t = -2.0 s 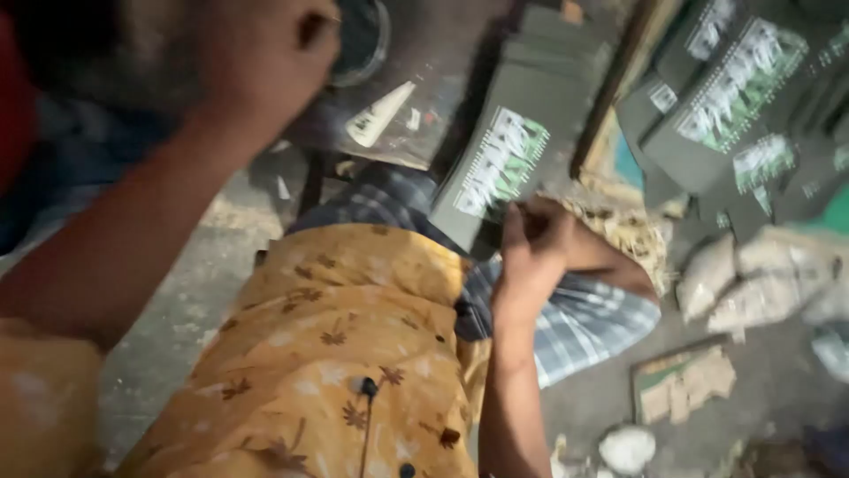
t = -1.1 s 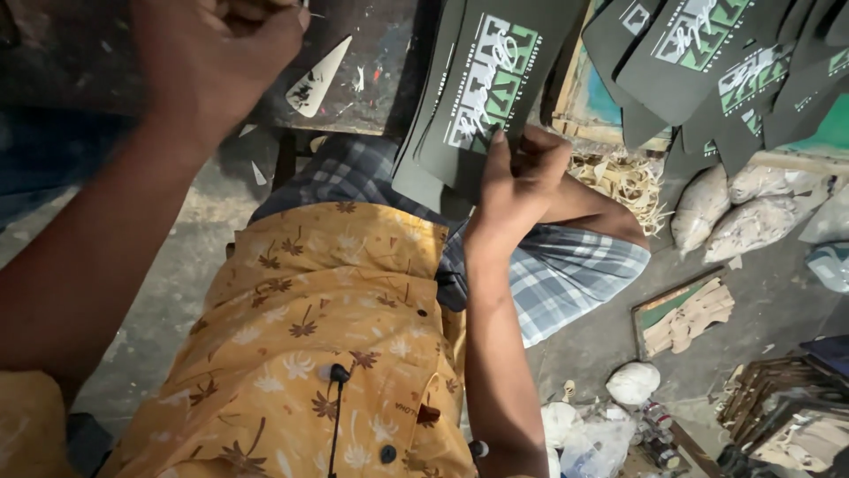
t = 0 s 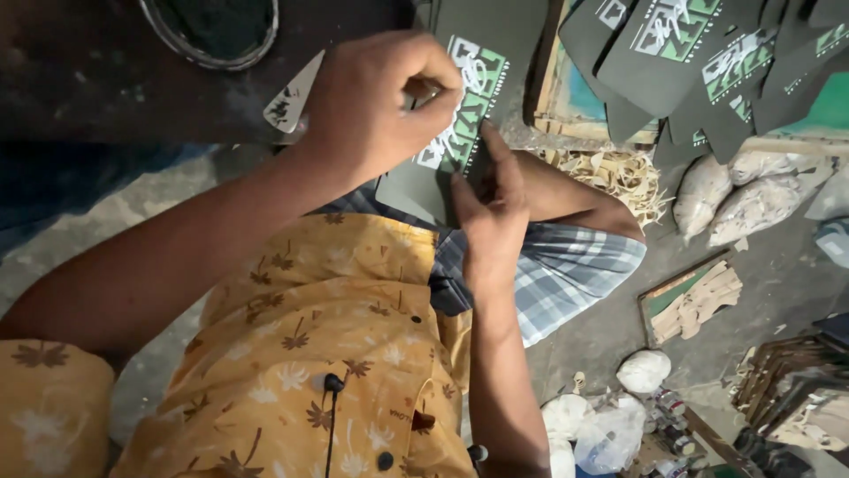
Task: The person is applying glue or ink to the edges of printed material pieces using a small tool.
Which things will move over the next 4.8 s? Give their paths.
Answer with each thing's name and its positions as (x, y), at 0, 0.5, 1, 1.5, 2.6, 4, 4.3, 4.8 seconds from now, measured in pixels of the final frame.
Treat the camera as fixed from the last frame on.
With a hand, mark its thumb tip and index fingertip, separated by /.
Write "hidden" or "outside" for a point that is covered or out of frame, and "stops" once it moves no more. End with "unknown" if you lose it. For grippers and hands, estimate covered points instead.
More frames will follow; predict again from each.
thin applicator stick: (448, 90) (496, 63) (494, 61) (445, 73) (452, 84) (220, 26) (226, 24) (441, 101)
dark green printed piece: (464, 106) (469, 118) (467, 115) (467, 104) (462, 110) (460, 122) (462, 124) (469, 97)
left hand: (456, 95)/(447, 85) (486, 60)/(479, 57) (482, 59)/(479, 55) (443, 70)/(429, 74) (443, 79)/(432, 78) (204, 30)/(204, 36) (214, 32)/(210, 33) (431, 101)/(419, 99)

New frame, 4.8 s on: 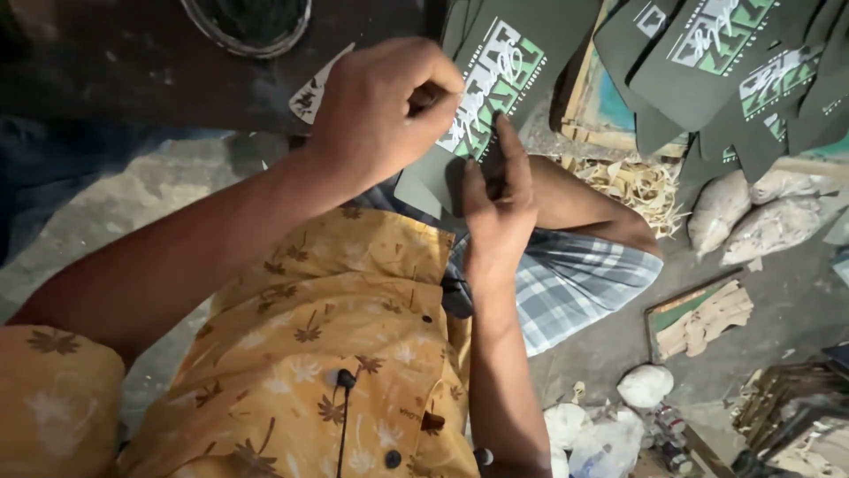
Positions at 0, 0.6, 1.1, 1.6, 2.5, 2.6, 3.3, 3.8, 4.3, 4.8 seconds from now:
thin applicator stick: (463, 93) (466, 81) (464, 85) (463, 82) (464, 84) (463, 85) (246, 16) (257, 11) (437, 114) (453, 108)
dark green printed piece: (492, 90) (489, 88) (488, 89) (487, 88) (489, 89) (488, 88) (485, 101) (487, 107) (493, 81) (495, 78)
left hand: (453, 92)/(441, 89) (453, 79)/(443, 79) (452, 81)/(438, 83) (446, 80)/(436, 81) (449, 83)/(442, 80) (448, 82)/(436, 86) (233, 22)/(223, 20) (243, 19)/(236, 18) (431, 110)/(423, 109) (450, 101)/(436, 104)

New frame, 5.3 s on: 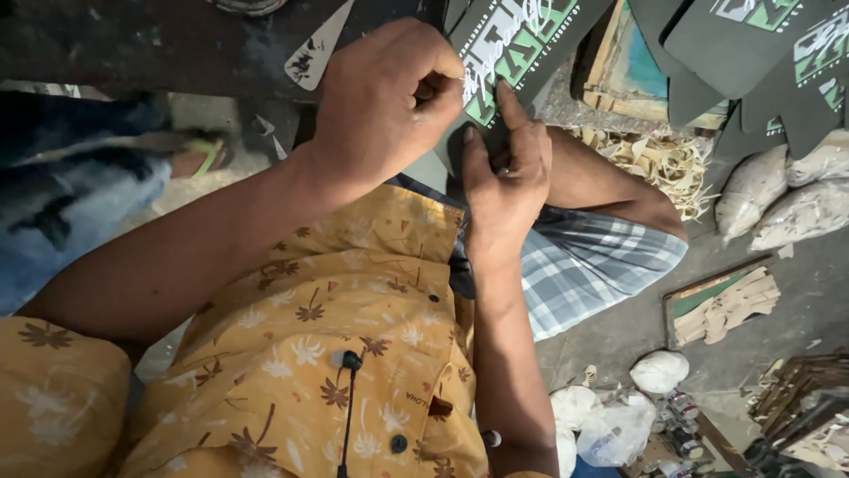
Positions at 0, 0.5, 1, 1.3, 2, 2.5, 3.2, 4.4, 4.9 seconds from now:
thin applicator stick: (464, 80) (464, 84) (463, 83) (430, 63) (295, 79) (288, 85) outside (472, 65) (477, 56)
dark green printed piece: (515, 48) (512, 48) (512, 48) (504, 48) (515, 38) (515, 38) (515, 38) (524, 27) (522, 38)
left hand: (458, 70)/(444, 78) (454, 78)/(442, 78) (448, 75)/(441, 80) (418, 61)/(412, 66) (285, 75)/(278, 71) (273, 77)/(261, 71) outside (461, 76)/(462, 61) (476, 58)/(457, 60)
right hand: (470, 138)/(506, 85) (470, 138)/(505, 85) (470, 138)/(506, 82) (474, 139)/(507, 85) (344, 176)/(314, 98) (331, 169)/(307, 104) (362, 237)/(352, 204) (462, 167)/(503, 127) (458, 177)/(477, 140)

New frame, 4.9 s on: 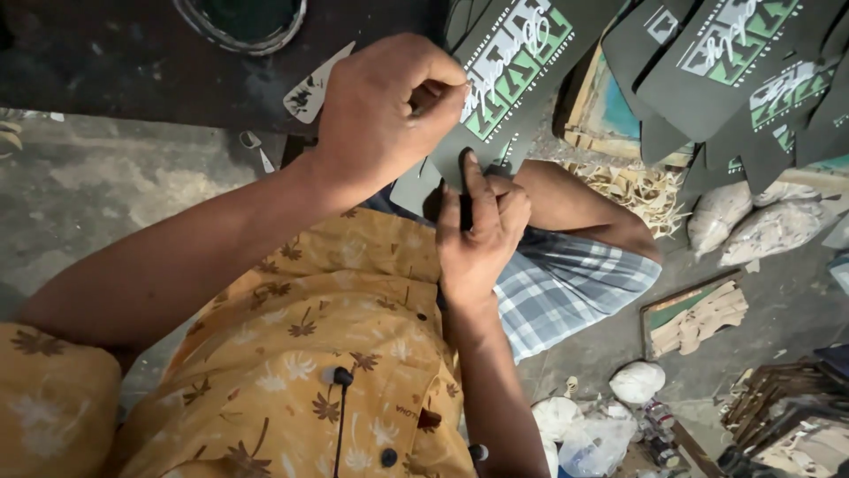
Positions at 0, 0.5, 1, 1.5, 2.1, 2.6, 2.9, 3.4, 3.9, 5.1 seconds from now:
thin applicator stick: (470, 84) (474, 85) (472, 94) (471, 87) (470, 91) (328, 33) outside (351, 40) (483, 68) (484, 58)
dark green printed piece: (512, 66) (520, 70) (519, 69) (518, 68) (515, 71) (505, 68) (496, 76) (508, 71) (524, 72) (519, 78)
left hand: (468, 85)/(451, 88) (468, 88)/(454, 94) (470, 89)/(453, 94) (465, 87)/(452, 91) (465, 91)/(452, 95) outside/(260, 1) (221, 8)/outside (314, 31)/(317, 25) (474, 69)/(464, 73) (478, 54)/(464, 65)
right hand: (451, 194)/(470, 160) (454, 197)/(473, 158) (454, 197)/(473, 158) (454, 198)/(472, 159) (451, 198)/(471, 160) (456, 201)/(474, 163) (456, 203)/(472, 167) (464, 198)/(482, 163) (472, 199)/(486, 166) (471, 201)/(486, 166)

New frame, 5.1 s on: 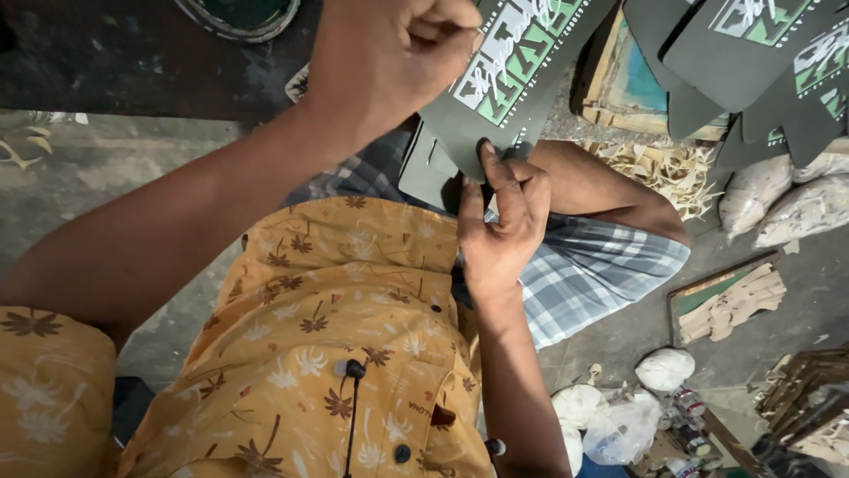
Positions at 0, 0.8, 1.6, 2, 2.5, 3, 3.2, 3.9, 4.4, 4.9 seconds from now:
thin applicator stick: (480, 32) (490, 34) outside outside outside outside outside (490, 45) (487, 45) (507, 45)
dark green printed piece: (517, 50) (515, 59) (495, 60) outside outside hidden hidden hidden hidden hidden
dark green printed piece: hidden hidden hidden (479, 87) (478, 75) (485, 67) (483, 78) (487, 91) (487, 89) (485, 98)
left hand: (475, 28)/(460, 40) (480, 31)/(472, 37) (378, 6)/outside outside outside outside outside (484, 43)/(476, 40) (480, 42)/(470, 41) (500, 38)/(488, 35)
right hand: (473, 186)/(488, 149) (472, 195)/(486, 159) (567, 150)/(567, 114) (789, 108)/(810, 85) (499, 163)/(525, 148) (490, 153)/(531, 131) (478, 166)/(519, 119) (463, 181)/(494, 120) stops

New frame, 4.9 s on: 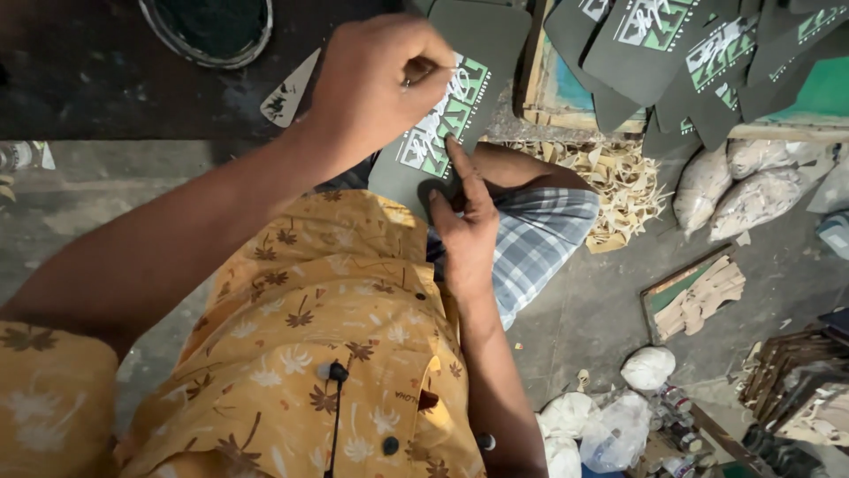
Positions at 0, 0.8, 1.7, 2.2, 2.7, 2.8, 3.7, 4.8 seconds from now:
thin applicator stick: (456, 68) (480, 70) (237, 1) (211, 21) (396, 107) (409, 108) (418, 118) (419, 116)
dark green printed piece: (443, 116) (450, 120) (436, 129) (431, 129) (438, 97) (444, 89) (453, 87) (453, 88)
left hand: (450, 62)/(439, 61) (467, 64)/(464, 64) (226, 8)/outside (201, 23)/(196, 23) (394, 107)/(384, 103) (407, 112)/(396, 106) (416, 118)/(407, 115) (414, 113)/(406, 114)
right hand: (431, 196)/(454, 141) (431, 199)/(455, 144) (437, 207)/(455, 154) (436, 207)/(455, 153) (429, 178)/(453, 131) (431, 178)/(453, 129) (435, 172)/(462, 120) (435, 171)/(464, 120)

